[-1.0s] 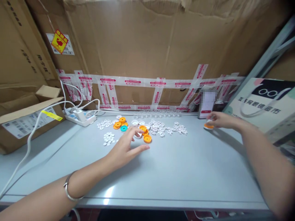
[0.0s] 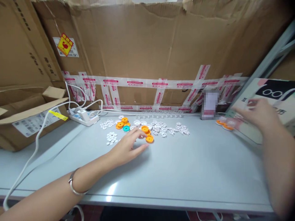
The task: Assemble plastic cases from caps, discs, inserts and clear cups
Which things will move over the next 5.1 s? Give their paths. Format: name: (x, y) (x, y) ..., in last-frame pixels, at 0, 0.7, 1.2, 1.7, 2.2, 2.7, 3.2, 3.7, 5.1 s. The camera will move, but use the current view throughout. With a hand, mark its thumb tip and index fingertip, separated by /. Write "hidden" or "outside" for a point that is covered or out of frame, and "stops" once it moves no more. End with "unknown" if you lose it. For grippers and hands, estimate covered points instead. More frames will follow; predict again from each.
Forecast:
orange cap: hidden hidden hidden hidden hidden (120, 122) (149, 152) (148, 153) (147, 151)
left hand: (146, 144)/(148, 139) (105, 124)/(105, 124) (117, 123)/(116, 123) (151, 156)/(150, 157) (119, 124)/(120, 124) (123, 124)/(121, 122) (152, 161)/(156, 148) (150, 160)/(152, 152) (114, 132)/(116, 134)

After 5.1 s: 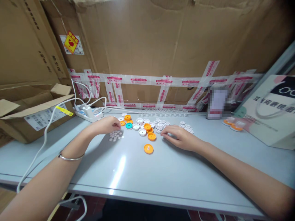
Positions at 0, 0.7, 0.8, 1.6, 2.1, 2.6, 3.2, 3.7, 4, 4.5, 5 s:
left hand: (117, 128)/(119, 131) (99, 133)/(100, 134) (99, 133)/(100, 134) (97, 131)/(99, 133) (97, 131)/(100, 132) (98, 130)/(102, 132) (113, 126)/(113, 127) (147, 143)/(148, 145) (147, 143)/(148, 146) (146, 143)/(147, 147) (147, 146)/(147, 148)
right hand: (165, 136)/(161, 138) (165, 136)/(161, 138) (165, 136)/(161, 138) (165, 137)/(161, 137) (165, 137)/(161, 138) (165, 137)/(161, 138) (163, 139)/(160, 140) (149, 152)/(149, 145) (149, 150)/(148, 145) stops

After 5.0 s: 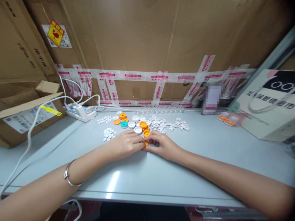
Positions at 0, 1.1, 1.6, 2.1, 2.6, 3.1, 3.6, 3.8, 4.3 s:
orange cap: (146, 144) (143, 144) (143, 143) (142, 141) (141, 141) stops
left hand: (142, 145)/(142, 146) (136, 145)/(144, 145) (137, 144)/(143, 145) (133, 144)/(141, 143) (133, 143)/(141, 142) (133, 142)/(141, 140) (117, 127)/(116, 129) (118, 127)/(118, 129) (138, 138)/(141, 140)
right hand: (144, 148)/(142, 144) (146, 146)/(143, 144) (146, 146)/(142, 144) (145, 144)/(140, 142) (146, 144)/(141, 143) (147, 142)/(140, 140) (148, 140)/(141, 139) (148, 139)/(142, 141) (146, 142)/(142, 140)

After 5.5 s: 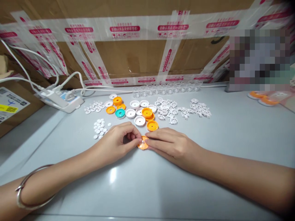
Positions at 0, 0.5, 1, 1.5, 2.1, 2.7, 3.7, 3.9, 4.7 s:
left hand: (140, 140)/(140, 143) (113, 119)/(114, 121) (110, 125)/(112, 126) (142, 191)/(160, 188) (135, 148)/(141, 140) (134, 146)/(141, 142) (133, 148)/(140, 145) (131, 141)/(137, 137) (98, 102)/(99, 103)
right hand: (151, 148)/(145, 145) (151, 146)/(146, 145) (152, 156)/(148, 144) (165, 173)/(150, 173) (155, 141)/(149, 144) (152, 145)/(146, 142) (152, 144)/(144, 144) (150, 146)/(144, 142) (157, 139)/(152, 139)

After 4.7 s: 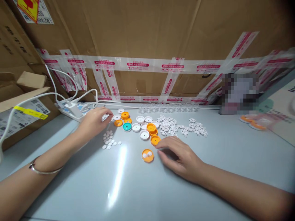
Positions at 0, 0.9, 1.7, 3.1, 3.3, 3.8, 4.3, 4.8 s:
orange cap: (155, 141) (155, 141) (151, 149) (135, 140) stops
white cap: (145, 134) (145, 134) (145, 134) (144, 131) (138, 131) (142, 149) (143, 151) (147, 154)
left hand: (112, 116)/(112, 117) (121, 124)/(121, 124) (148, 160)/(154, 152) (141, 136)/(141, 138) (136, 132)/(134, 134) (142, 154)/(149, 143) (143, 156)/(148, 149) (145, 160)/(153, 154)
right hand: (162, 152)/(157, 151) (163, 144)/(157, 140) (160, 157)/(154, 154) (152, 168)/(148, 151) (152, 166)/(147, 154) (152, 166)/(149, 154) (151, 169)/(152, 155) (151, 169)/(151, 155)

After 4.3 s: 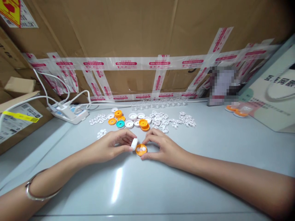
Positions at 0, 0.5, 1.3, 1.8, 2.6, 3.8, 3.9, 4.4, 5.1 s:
orange cap: (142, 150) (142, 151) (143, 148) (143, 146) (145, 141) hidden hidden hidden hidden
white cap: (134, 144) (138, 146) (141, 148) (138, 144) (141, 142) (138, 146) (138, 147) (138, 144) (138, 144)
left hand: (133, 148)/(138, 142) (135, 151)/(143, 145) (141, 154)/(145, 149) (140, 149)/(143, 141) (142, 151)/(140, 141) (139, 151)/(145, 142) (138, 153)/(146, 144) (137, 152)/(145, 136) (138, 152)/(143, 137)
right hand: (142, 159)/(142, 147) (142, 159)/(142, 148) (141, 157)/(140, 147) (144, 148)/(144, 134) (146, 138)/(140, 141) (143, 144)/(139, 150) (143, 145)/(143, 153) (174, 107)/(178, 111) (181, 120)/(178, 118)

